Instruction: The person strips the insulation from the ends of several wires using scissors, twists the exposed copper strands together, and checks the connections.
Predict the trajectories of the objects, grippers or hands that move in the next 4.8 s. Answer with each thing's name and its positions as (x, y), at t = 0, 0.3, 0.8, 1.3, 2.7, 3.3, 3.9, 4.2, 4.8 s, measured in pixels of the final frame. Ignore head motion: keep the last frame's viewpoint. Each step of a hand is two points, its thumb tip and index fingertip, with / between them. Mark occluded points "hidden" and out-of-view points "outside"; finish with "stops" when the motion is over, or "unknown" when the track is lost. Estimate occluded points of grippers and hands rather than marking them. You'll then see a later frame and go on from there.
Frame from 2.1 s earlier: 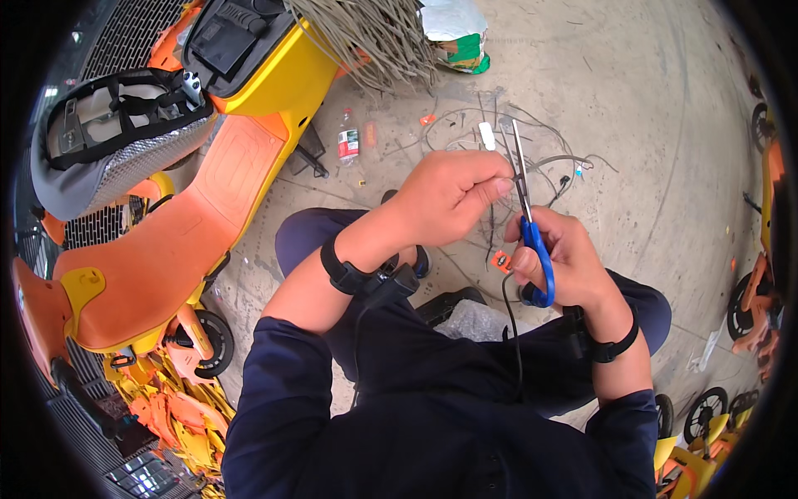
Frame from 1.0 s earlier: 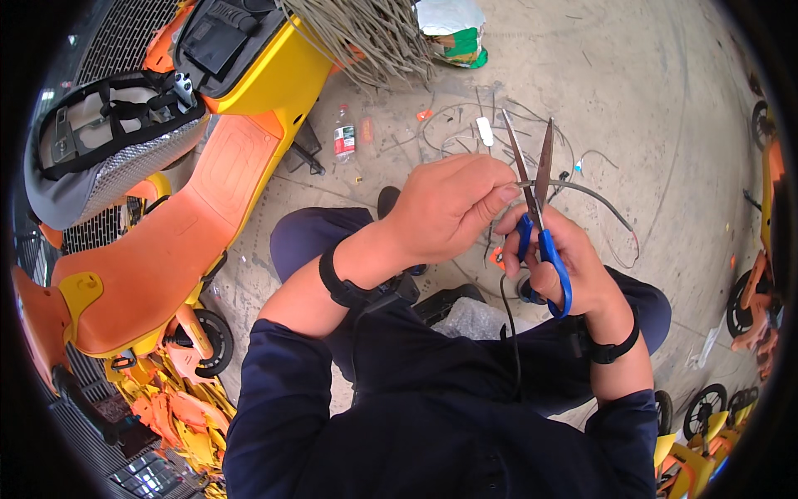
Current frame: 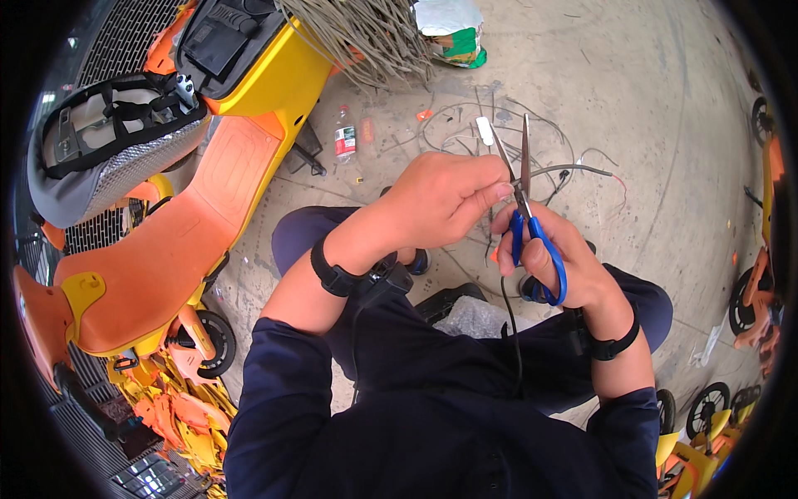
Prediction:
grey cable with red inner wire: (544, 171) (538, 164) (538, 150) (548, 177) (548, 174) (535, 179) (529, 164) (534, 160) (536, 156)
left hand: (500, 192)/(496, 190) (497, 189)/(486, 190) (497, 172)/(493, 170) (504, 189)/(501, 188) (502, 188)/(508, 178) (491, 190)/(502, 178) (479, 182)/(501, 168) (480, 181)/(502, 171) (483, 177)/(498, 174)
right hand: (522, 247)/(505, 231) (505, 261)/(511, 243) (504, 254)/(513, 238) (512, 258)/(506, 229) (566, 264)/(502, 235) (516, 256)/(501, 232) (509, 255)/(507, 241) (515, 247)/(501, 236) (511, 250)/(514, 245)

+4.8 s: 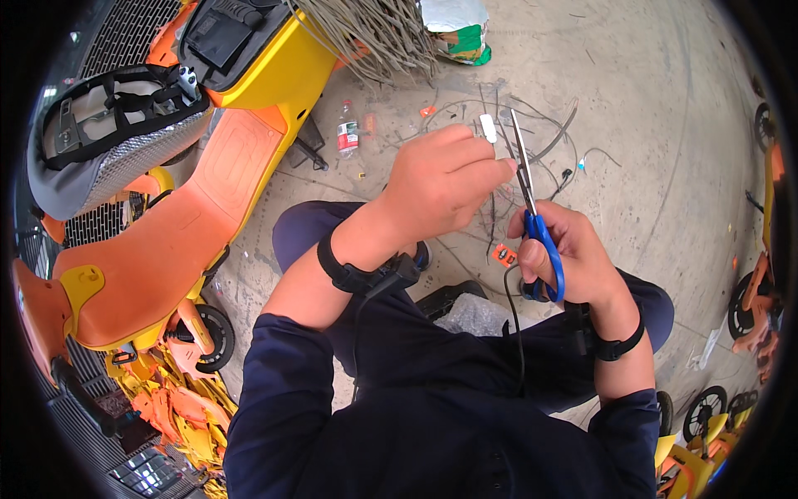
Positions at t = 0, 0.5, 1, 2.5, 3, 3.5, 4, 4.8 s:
blue-handled scissors: (532, 216) (534, 221) (551, 201) (517, 206) stops
grey cable with red inner wire: (542, 153) (527, 144) (466, 110) (465, 134) (531, 181) (560, 205) (569, 217) (561, 238)
left hand: (488, 174)/(504, 171) (495, 163)/(500, 152) (457, 126)/(448, 111) (442, 146)/(446, 127) (495, 193)/(508, 171) (537, 219)/(554, 188) (547, 225)/(558, 201) (555, 243)/(556, 229)
right hand: (516, 247)/(518, 243) (514, 269)/(508, 219) (537, 195)/(548, 209) (517, 94)/(505, 96) (567, 191)/(561, 171) (548, 221)/(557, 200) (570, 230)/(569, 204) (554, 244)/(555, 227)

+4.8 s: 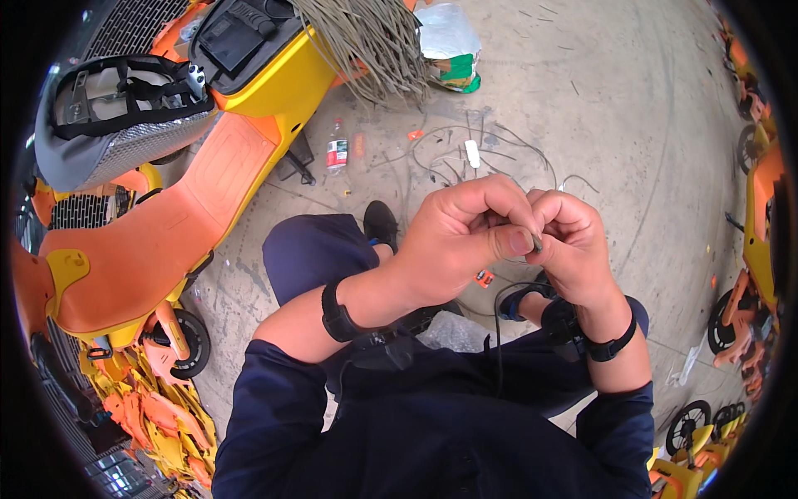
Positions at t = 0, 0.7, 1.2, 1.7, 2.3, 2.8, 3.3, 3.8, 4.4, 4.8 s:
grey cable with red inner wire: (535, 242) (532, 212) (547, 210) (542, 219) (545, 219) (539, 217) (539, 237) (535, 227) (538, 238) (538, 236)
left hand: (529, 244)/(530, 232) (506, 212)/(520, 191) (523, 220)/(533, 196) (514, 219)/(530, 194) (524, 236)/(531, 213) (528, 234)/(522, 222) (516, 246)/(532, 218) (538, 254)/(541, 189) (535, 245)/(546, 202) (537, 246)/(546, 211)
right hand: (529, 248)/(530, 235) (548, 222)/(544, 211) (543, 231)/(551, 211) (544, 235)/(546, 214) (543, 223)/(549, 203) (537, 219)/(541, 190) (560, 237)/(551, 235) (543, 241)/(536, 228) (537, 247)/(529, 232) (534, 254)/(529, 238)

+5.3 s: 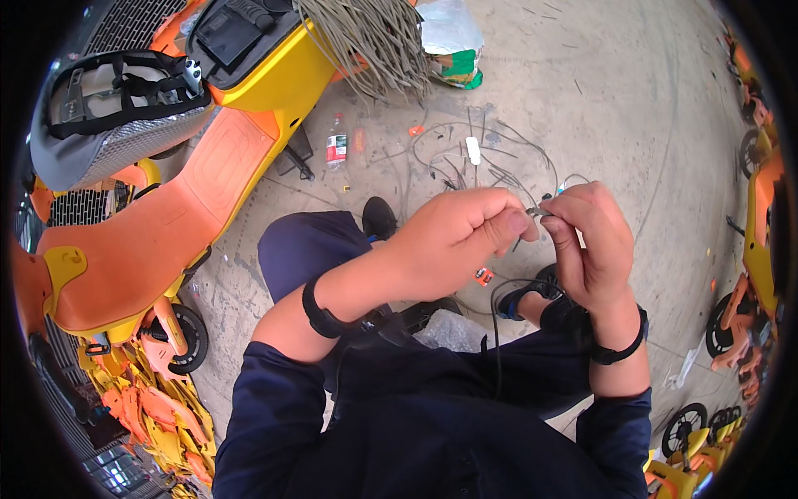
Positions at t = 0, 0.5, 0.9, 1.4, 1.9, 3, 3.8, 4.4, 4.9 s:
grey cable with red inner wire: (535, 213) (529, 234) (526, 237) (523, 235) (519, 233) (523, 243) (519, 244) (520, 232) (518, 286)
left hand: (525, 228)/(524, 236) (507, 242)/(517, 228) (490, 242)/(517, 225) (497, 234)/(508, 224) (510, 225)/(486, 238) (488, 248)/(510, 237) (499, 232)/(488, 231) (499, 232)/(498, 226) (494, 284)/(495, 281)
right hand: (543, 217)/(552, 204) (537, 237)/(540, 237) (540, 222)/(533, 252) (530, 246)/(512, 262) (540, 243)/(532, 214) (536, 227)/(549, 270) (530, 253)/(539, 246) (522, 244)/(524, 228) (530, 291)/(533, 278)

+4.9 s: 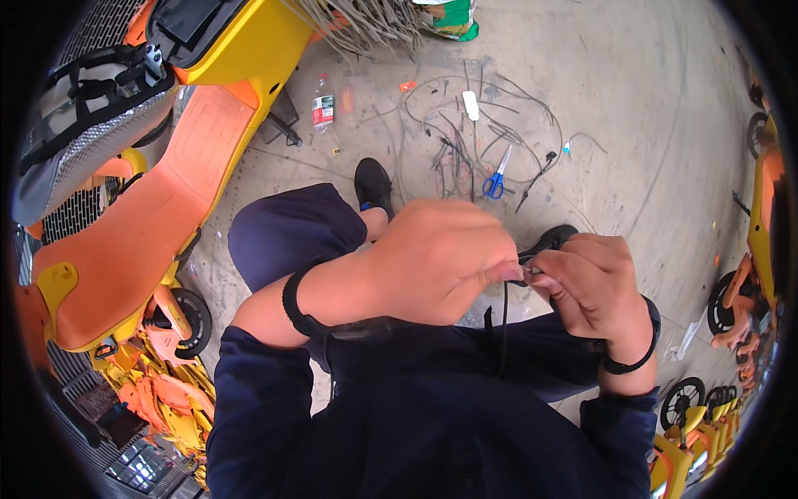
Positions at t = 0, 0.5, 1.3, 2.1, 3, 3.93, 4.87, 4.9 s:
grey cable with red inner wire: (526, 272) (532, 252) (547, 214) (516, 268) (495, 290) (522, 279) (303, 90) (307, 89)
left hand: (499, 269)/(500, 268) (416, 236)/(418, 226) (456, 227)/(463, 204) (476, 364)/(493, 367) (448, 296)/(445, 289) (290, 233)/(288, 238) (304, 115)/(314, 125) (320, 112)/(329, 124)
right hand: (539, 275)/(543, 263) (571, 274)/(578, 255) (565, 225)/(559, 213) (527, 256)/(532, 252) (516, 302)/(527, 297) (610, 308)/(615, 298) (610, 154)/(607, 140) (605, 144)/(605, 125)

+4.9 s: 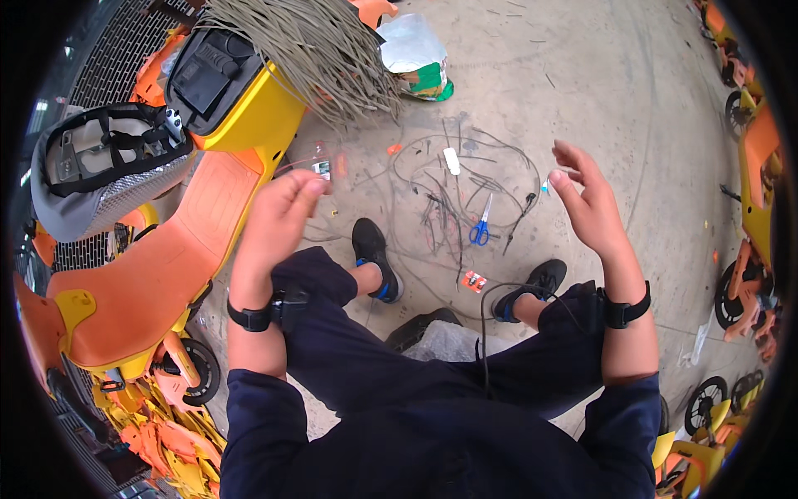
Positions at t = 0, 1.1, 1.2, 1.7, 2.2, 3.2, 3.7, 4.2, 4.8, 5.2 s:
blue-handled scissors: (483, 223) (483, 223) (483, 223) (483, 223) (484, 229) (505, 179) (494, 264) (565, 215) (485, 251) (475, 262)
grey cable with red inner wire: (303, 162) (466, 222) (469, 208) (412, 165) (365, 185) (430, 145) (478, 177) (421, 150) (487, 216) (487, 229)
left hand: (314, 181)/(322, 190) (438, 243)/(439, 246) (424, 232)/(423, 231) (378, 194)/(382, 198) (366, 189)/(372, 172) (402, 164)/(425, 169) (435, 196)/(448, 201) (395, 173)/(406, 175) (449, 235)/(454, 234) (450, 240)/(451, 233)
right hand: (553, 175)/(553, 159) (579, 159)/(576, 158) (592, 154)/(591, 155) (530, 195)/(537, 187) (477, 246)/(490, 239) (501, 191)/(502, 186) (488, 293)/(487, 261) (549, 222)/(550, 207) (485, 278)/(470, 263) (475, 293)/(460, 268)

